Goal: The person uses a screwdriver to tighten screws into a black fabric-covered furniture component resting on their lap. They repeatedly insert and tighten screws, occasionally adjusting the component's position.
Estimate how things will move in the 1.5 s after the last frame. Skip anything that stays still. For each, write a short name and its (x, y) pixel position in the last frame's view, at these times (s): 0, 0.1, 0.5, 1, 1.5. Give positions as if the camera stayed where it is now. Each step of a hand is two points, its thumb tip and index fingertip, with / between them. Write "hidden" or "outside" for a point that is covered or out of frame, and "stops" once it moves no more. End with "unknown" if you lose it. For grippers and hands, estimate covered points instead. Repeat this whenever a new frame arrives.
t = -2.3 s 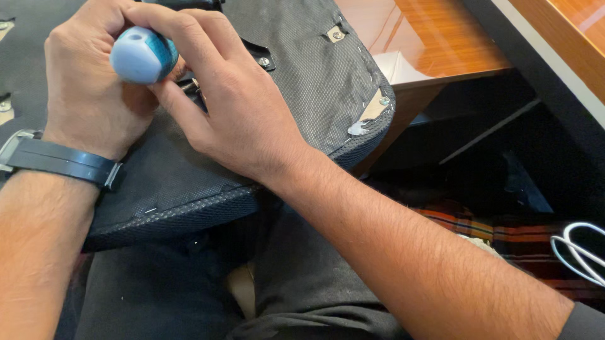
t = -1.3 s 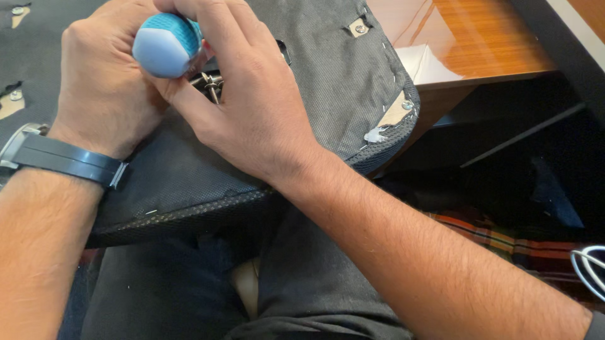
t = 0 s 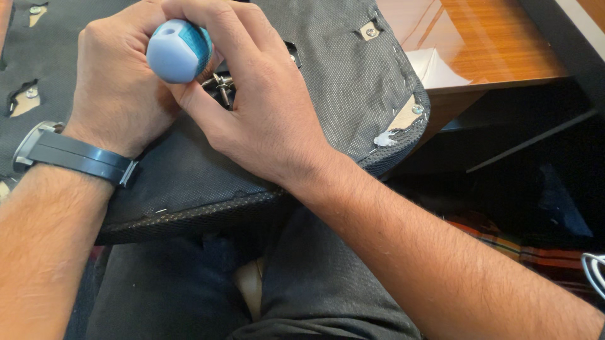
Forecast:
blue-handled screwdriver: (180, 52) (180, 50) (192, 59) (192, 56) (193, 48)
right hand: (188, 88)/(182, 22) (186, 87)/(187, 22) (182, 83)/(187, 23) (189, 82)/(191, 29) (191, 78)/(196, 27)

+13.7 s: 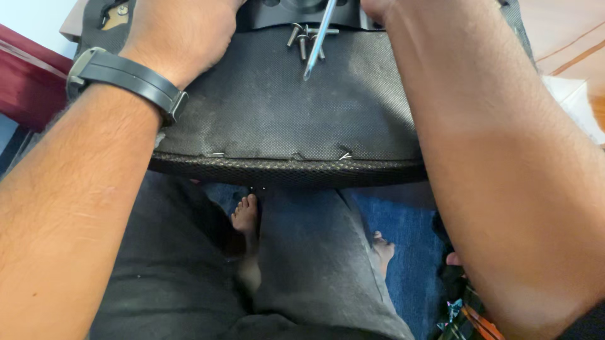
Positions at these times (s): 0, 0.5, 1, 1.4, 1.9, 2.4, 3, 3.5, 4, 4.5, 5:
blue-handled screwdriver: hidden hidden hidden outside outside outside outside outside (258, 3) outside outside
black fabric chair seat with metal plate: hidden (312, 51) (295, 43) stops

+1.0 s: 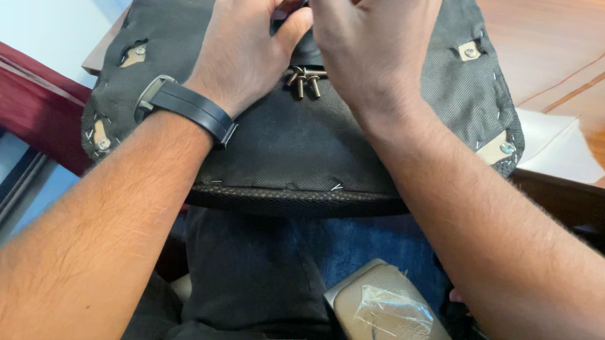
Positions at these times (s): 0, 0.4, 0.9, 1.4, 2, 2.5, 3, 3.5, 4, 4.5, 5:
blue-handled screwdriver: hidden (274, 5) (276, 40) (286, 30) (301, 36) (288, 39) (278, 49) (294, 42) (307, 34) (319, 29) (350, 13)
left hand: (314, 14)/(316, 1) (290, 31)/(290, 31) (296, 50)/(294, 37) (301, 37)/(300, 11) (300, 36)/(298, 25) (309, 29)/(298, 23) (316, 45)/(307, 36) (331, 45)/(309, 44) (310, 36)/(308, 22) (301, 33)/(292, 3) (312, 33)/outside
right hand: outside/(324, 7) (251, 27)/outside (265, 42)/(269, 7) (281, 37)/outside (256, 38)/outside (251, 54)/(288, 3) (248, 77)/(260, 22) (241, 61)/(292, 2) (262, 32)/(285, 8) (277, 20)/outside outside/(311, 0)

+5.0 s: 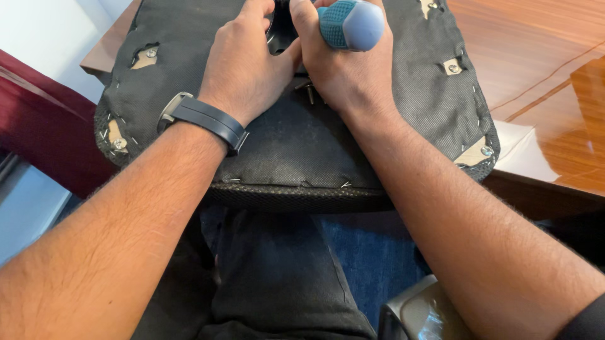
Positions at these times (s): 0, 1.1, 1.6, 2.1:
blue-handled screwdriver: (348, 25) (363, 37) (385, 39) (407, 40)
black fabric chair seat with metal plate: (299, 83) (296, 89) stops
left hand: (310, 42)/(275, 3) (308, 42)/(285, 32) (288, 31)/(277, 51) (301, 28)/(290, 40)
right hand: (302, 7)/(312, 12) (309, 24)/(307, 37) unknown

